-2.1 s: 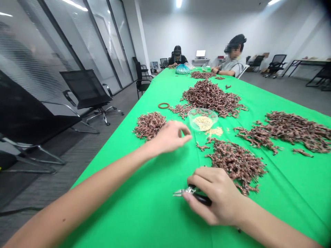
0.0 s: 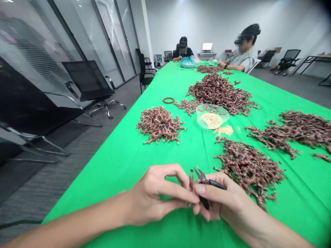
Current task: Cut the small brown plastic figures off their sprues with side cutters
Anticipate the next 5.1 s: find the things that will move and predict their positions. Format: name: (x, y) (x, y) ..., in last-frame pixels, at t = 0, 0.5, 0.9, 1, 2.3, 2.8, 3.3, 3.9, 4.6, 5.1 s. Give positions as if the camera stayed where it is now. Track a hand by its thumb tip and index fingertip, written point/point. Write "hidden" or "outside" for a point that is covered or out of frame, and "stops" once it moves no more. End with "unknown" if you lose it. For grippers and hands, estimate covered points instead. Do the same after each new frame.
black-handled side cutters: (206, 182) (209, 176) (206, 180) (206, 180) (206, 192) (207, 194) (202, 195) (206, 193) (204, 195) (207, 192)
small brown plastic figure: (191, 186) (191, 187) (192, 192) (191, 190) (182, 183) (182, 184) (182, 184) (181, 181) stops
left hand: (190, 208)/(204, 207) (190, 204)/(198, 186) (198, 208)/(198, 195) (196, 203)/(196, 193) (187, 202)/(187, 190) (188, 203)/(189, 191) (188, 198)/(189, 190) (185, 198)/(185, 187) (186, 200)/(185, 192) (188, 198)/(190, 185)
right hand: (196, 189)/(196, 202) (197, 180)/(191, 174) (195, 185)/(190, 183) (196, 184)/(190, 182) (205, 194)/(205, 181) (204, 197)/(205, 183) (200, 186)/(207, 209) (200, 198)/(206, 183) (203, 197)/(206, 190) (202, 187)/(203, 197)

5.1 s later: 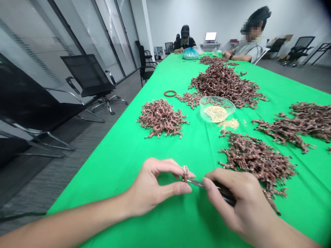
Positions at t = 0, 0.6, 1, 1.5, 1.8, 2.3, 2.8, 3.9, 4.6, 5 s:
black-handled side cutters: (212, 187) (212, 180) (207, 179) (206, 180) (206, 182) (209, 185) (205, 189) (207, 186) (205, 192) (205, 189)
small brown plastic figure: (185, 175) (183, 169) (185, 169) (186, 170) (186, 173) (182, 181) (183, 188) (182, 189) (183, 195) (183, 191)
left hand: (191, 194)/(194, 180) (190, 181)/(189, 173) (190, 178)/(189, 171) (191, 180)/(188, 174) (190, 181)/(191, 179) (185, 180)/(190, 181) (192, 203)/(184, 183) (188, 196)/(189, 183) (192, 197)/(189, 195) (191, 203)/(190, 189)
right hand: (206, 182)/(207, 193) (209, 180)/(208, 172) (202, 182)/(207, 171) (200, 183)/(207, 172) (200, 184)/(207, 174) (203, 188)/(209, 177) (203, 189)/(205, 179) (205, 186)/(209, 179) (204, 192)/(208, 188) (202, 192)/(206, 183)

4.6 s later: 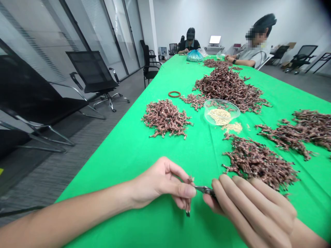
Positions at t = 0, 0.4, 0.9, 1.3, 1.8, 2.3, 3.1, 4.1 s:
black-handled side cutters: (210, 192) (211, 189) (212, 183) (212, 182) (217, 176) (216, 179) (217, 211) (287, 199)
small brown plastic figure: (189, 194) (188, 191) (188, 180) (188, 178) (183, 163) (173, 127) hidden hidden
left hand: (199, 197)/(195, 194) (197, 202)/(195, 189) (199, 201)/(196, 179) (198, 196)/(196, 179) (190, 166)/(189, 159) (180, 130)/(176, 128) (234, 159)/(234, 137) (286, 160)/(288, 133)
right hand: (209, 192)/(214, 189) (207, 192)/(211, 184) (208, 181)/(207, 179) (208, 180)/(208, 182) (212, 174)/(211, 176) (211, 175)/(210, 178) (215, 236)/(207, 200) (289, 219)/(267, 173)

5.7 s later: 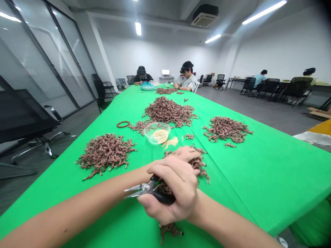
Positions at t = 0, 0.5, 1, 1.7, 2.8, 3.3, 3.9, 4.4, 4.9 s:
black-handled side cutters: (151, 189) (147, 194) (140, 195) (137, 208) (140, 197) (140, 197) (141, 202) (140, 205) (141, 206)
small brown plastic figure: hidden (167, 144) (120, 183) (119, 208) (114, 198) (117, 206) (112, 214) (111, 217) (113, 217)
left hand: (199, 171)/(202, 163) (177, 148)/(179, 142) (126, 179)/(127, 182) (124, 215)/(130, 208) (117, 196)/(123, 188) (119, 207)/(127, 197) (115, 215)/(119, 208) (117, 213)/(118, 215) (117, 212)/(127, 205)
right hand: (143, 202)/(147, 173) (139, 206)/(142, 178) (132, 202)/(134, 193) (135, 209)/(129, 206) (130, 202)/(136, 205) (137, 203)/(138, 191) (139, 209)/(140, 193) (140, 212)/(137, 201) (132, 208)/(144, 221)

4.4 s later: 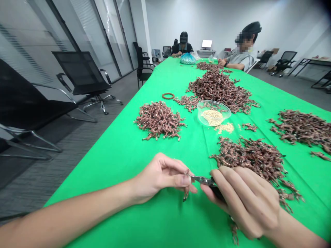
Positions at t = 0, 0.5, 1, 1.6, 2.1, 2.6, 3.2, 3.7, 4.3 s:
small brown plastic figure: (187, 185) (186, 184) (187, 178) (187, 181) (188, 176) (189, 180) (188, 184) (188, 186) (186, 178)
left hand: (193, 183)/(193, 185) (192, 182)/(200, 179) (193, 180)/(197, 177) (194, 184)/(198, 180) (194, 180)/(197, 174) (194, 181)/(196, 176) (196, 179)/(198, 183) (195, 181)/(197, 186) (193, 182)/(199, 176)
right hand: (207, 189)/(211, 179) (204, 183)/(214, 201) (205, 183)/(210, 171) (205, 184)/(208, 176) (203, 179)/(205, 186) (204, 183)/(208, 171) (206, 184)/(212, 176) (206, 188)/(212, 179) (207, 184)/(204, 176)

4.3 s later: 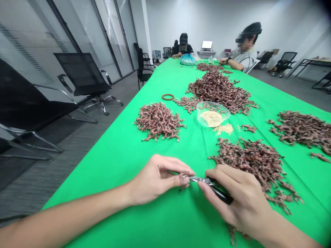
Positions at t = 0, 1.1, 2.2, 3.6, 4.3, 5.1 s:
small brown plastic figure: (184, 179) (184, 181) (184, 180) (182, 169) (185, 176) (189, 175)
left hand: (192, 184)/(197, 177) (192, 192)/(192, 180) (194, 189)/(192, 177) (188, 175)/(190, 162) (193, 186)/(196, 177) (193, 184)/(193, 171)
right hand: (205, 185)/(202, 178) (204, 185)/(206, 176) (202, 186)/(202, 180) (205, 180)/(204, 174) (204, 186)/(206, 177) (207, 186)/(209, 176)

